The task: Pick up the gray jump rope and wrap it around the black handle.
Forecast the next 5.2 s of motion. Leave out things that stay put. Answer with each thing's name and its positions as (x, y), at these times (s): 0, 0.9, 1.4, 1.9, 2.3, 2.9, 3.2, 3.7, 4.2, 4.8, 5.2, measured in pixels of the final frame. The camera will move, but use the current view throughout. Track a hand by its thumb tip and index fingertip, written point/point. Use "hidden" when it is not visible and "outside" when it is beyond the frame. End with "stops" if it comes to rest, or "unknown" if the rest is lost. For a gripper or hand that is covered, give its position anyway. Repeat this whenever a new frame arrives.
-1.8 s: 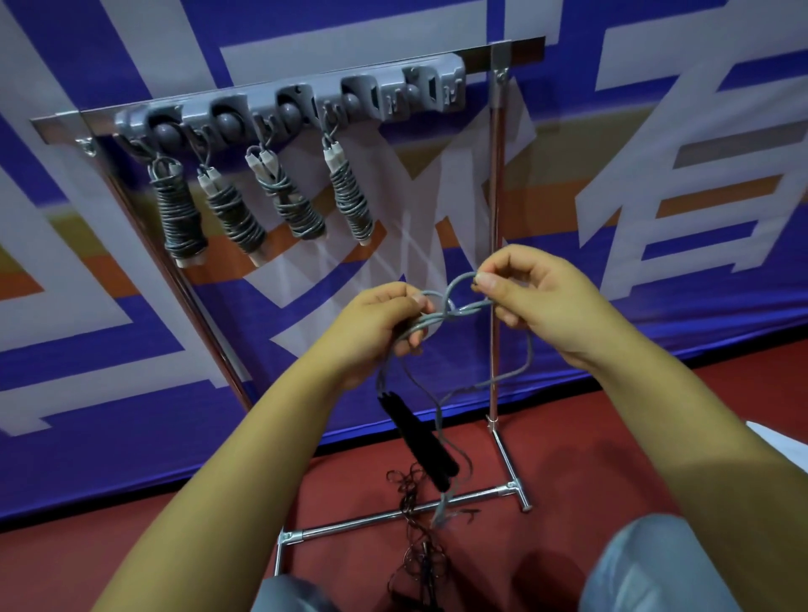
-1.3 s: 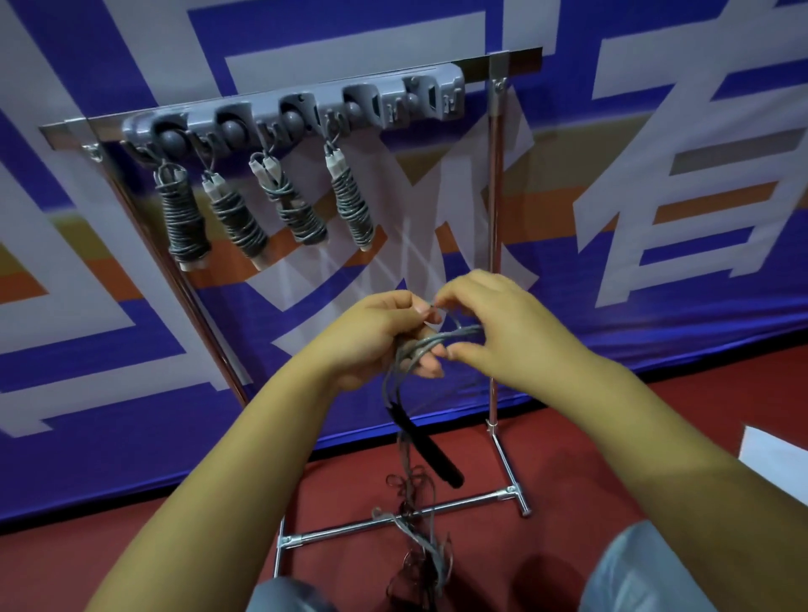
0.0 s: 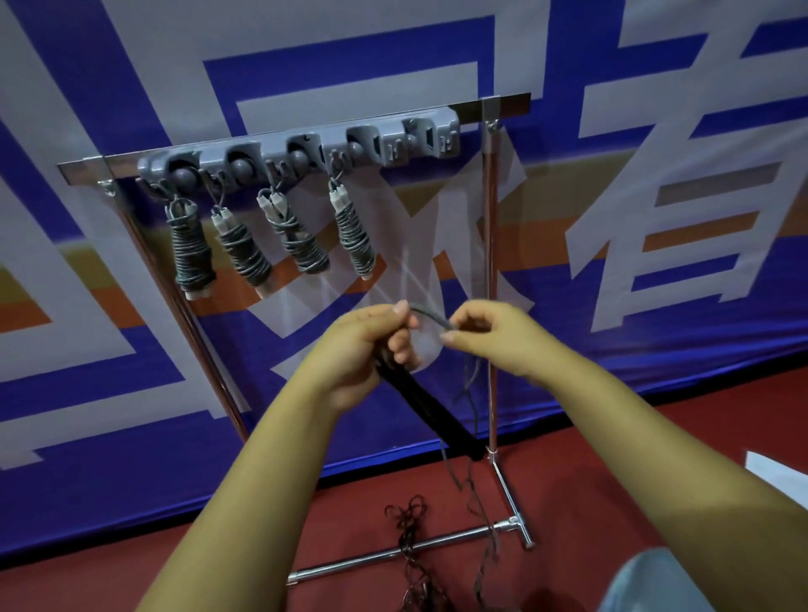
gray jump rope with black handles: (429, 406) (435, 376) (459, 373) (494, 339) (497, 340) (437, 341) (477, 363) (502, 376) (485, 369) (502, 330) (494, 316)
left hand: (409, 304)/(419, 322) (390, 257)/(412, 259) (387, 281)/(399, 307) (424, 316)/(441, 341) (402, 339)/(406, 335) (436, 299)/(434, 301) (444, 313)/(440, 306) (434, 317)/(450, 338) (462, 385)/(444, 375) (471, 356)/(498, 381) (448, 333)/(470, 361)
right hand: (438, 341)/(447, 340) (414, 398)/(400, 368) (432, 378)/(419, 358) (473, 331)/(453, 314) (468, 333)/(459, 316) (416, 350)/(424, 306) (429, 322)/(424, 321) (457, 319)/(452, 319) (438, 289)/(464, 306) (491, 242)/(499, 263) (463, 261)/(473, 279)

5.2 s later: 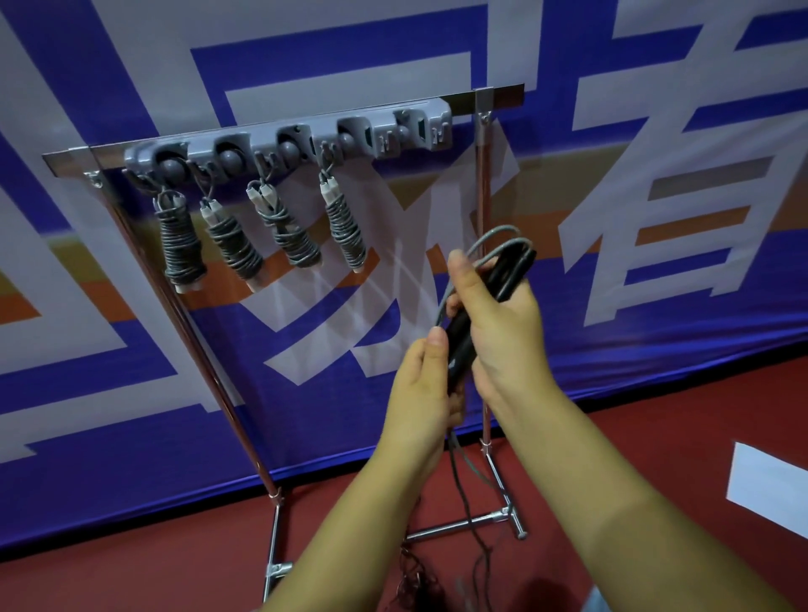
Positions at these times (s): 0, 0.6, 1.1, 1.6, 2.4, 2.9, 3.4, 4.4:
gray jump rope with black handles: (482, 309) (500, 317) (491, 308) (481, 335) (489, 318) (496, 305) (475, 337) (471, 354)
left hand: (437, 325)/(459, 354) (440, 348)/(441, 353) (466, 401)/(461, 407) (402, 371)/(418, 364) (439, 365)/(466, 369) (449, 394)/(467, 383) (489, 411)/(491, 377) (464, 403)/(441, 378)
right hand: (451, 254)/(462, 272) (513, 250)/(498, 266) (499, 240)/(489, 260) (468, 263)/(471, 281) (466, 265)/(478, 278) (477, 258)/(481, 271) (489, 255)/(475, 279) (450, 308)/(457, 328)

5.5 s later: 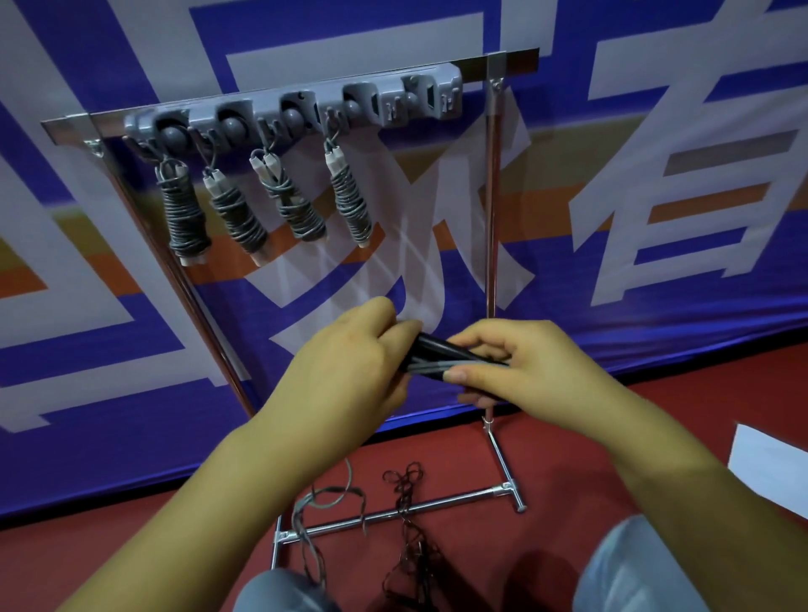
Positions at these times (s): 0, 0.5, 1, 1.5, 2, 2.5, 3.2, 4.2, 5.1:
gray jump rope with black handles: (452, 361) (451, 326) (455, 329) (460, 322) (460, 331) (461, 389) (479, 428) (484, 314) (462, 316)
left hand: (406, 367)/(409, 332) (391, 314)/(395, 323) (420, 365)/(424, 363) (413, 331)/(441, 343) (410, 375)/(412, 356) (406, 391)/(432, 367) (422, 364)/(407, 359) (434, 314)/(479, 311) (466, 345)/(475, 361)
right hand: (444, 371)/(437, 352) (468, 338)/(465, 319) (474, 340)/(473, 317) (481, 333)/(481, 311) (499, 332)/(476, 313) (499, 371)/(455, 356) (494, 416)/(472, 418) (493, 314)/(493, 295) (467, 325)/(460, 293)

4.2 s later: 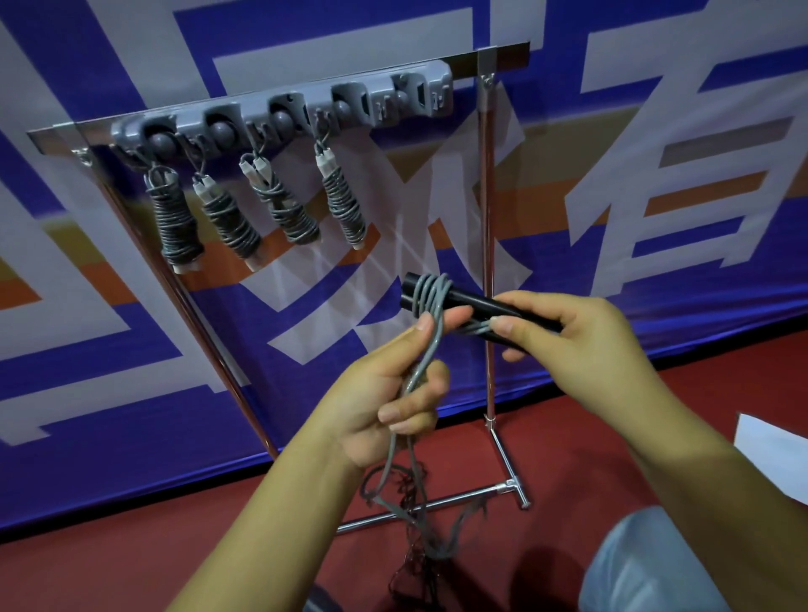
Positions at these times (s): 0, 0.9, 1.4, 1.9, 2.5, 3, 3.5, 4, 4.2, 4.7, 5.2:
gray jump rope with black handles: (480, 315) (457, 318) (447, 315) (470, 356) (489, 478) (488, 444) (477, 381) (462, 320) (460, 313) (464, 321) (461, 321)
left hand: (429, 316)/(475, 312) (461, 348)/(472, 364) (401, 344)/(432, 358) (423, 406)/(426, 381) (443, 396)/(422, 389) (444, 394)/(416, 389) (432, 376)/(414, 377) (431, 332)/(444, 366) (438, 331)/(476, 327) (455, 337)/(473, 350) (432, 332)/(452, 360)
right hand: (489, 315)/(487, 295) (463, 327)/(454, 295) (490, 319)/(469, 310) (520, 345)/(462, 339) (515, 450)/(470, 442) (499, 429)/(486, 432) (479, 373)/(472, 375) (482, 321)/(482, 297) (484, 318)/(479, 295) (478, 334)/(478, 306) (469, 333)/(460, 313)

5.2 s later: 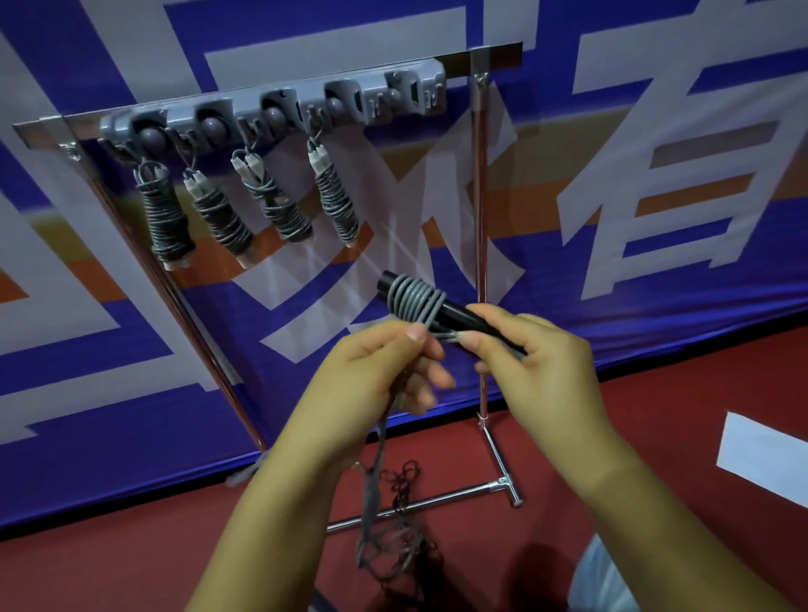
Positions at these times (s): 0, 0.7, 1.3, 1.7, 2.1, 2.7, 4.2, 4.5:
gray jump rope with black handles: (452, 318) (445, 328) (462, 401) (470, 482) (481, 471) (458, 357) (448, 307) (445, 295)
left hand: (423, 329)/(443, 357) (402, 393)/(414, 373) (447, 431)/(435, 412) (449, 421)/(440, 413) (426, 418)/(407, 408) (434, 357)/(415, 364) (407, 339)/(413, 347) (419, 330)/(428, 332)
right hand: (460, 330)/(451, 310) (486, 331)/(466, 318) (504, 373)/(452, 360) (493, 459)/(449, 440) (491, 456)/(474, 454) (465, 353)/(454, 344) (458, 304)/(464, 286) (458, 290)/(464, 274)

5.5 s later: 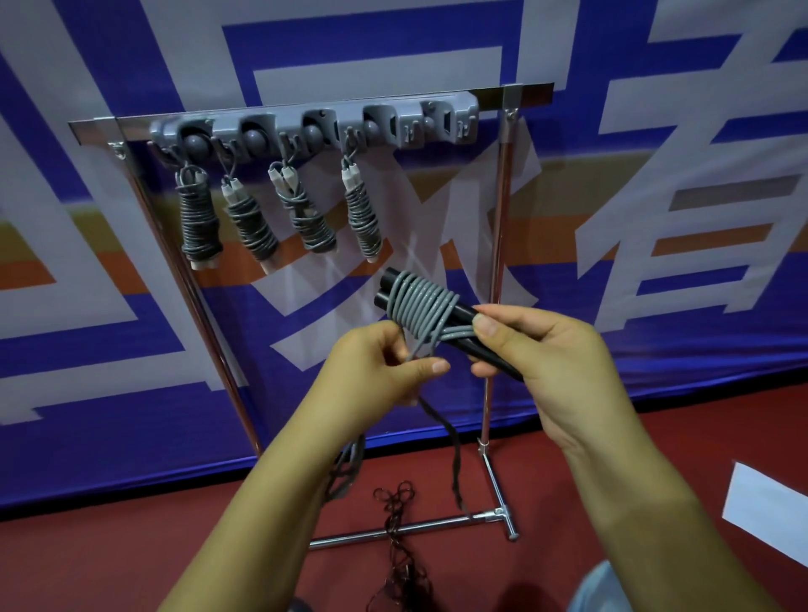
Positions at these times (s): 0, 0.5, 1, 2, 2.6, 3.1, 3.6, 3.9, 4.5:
gray jump rope with black handles: (452, 323) (473, 292) (455, 339) (462, 385) (475, 278) (488, 223) (475, 240) (452, 259) (475, 273)
left hand: (443, 362)/(402, 362) (437, 355)/(446, 389) (426, 389)/(436, 391) (428, 346)/(418, 339) (446, 357)/(448, 322) (422, 382)/(409, 384) (376, 327)/(388, 334) (453, 271)/(484, 311) (475, 336)/(495, 329)
right hand: (474, 318)/(471, 305) (508, 299)/(483, 296) (495, 324)/(455, 331) (467, 381)/(461, 372) (495, 286)/(499, 242) (509, 230)/(516, 184) (494, 246)/(491, 207) (472, 267)/(463, 229) (494, 276)/(496, 232)

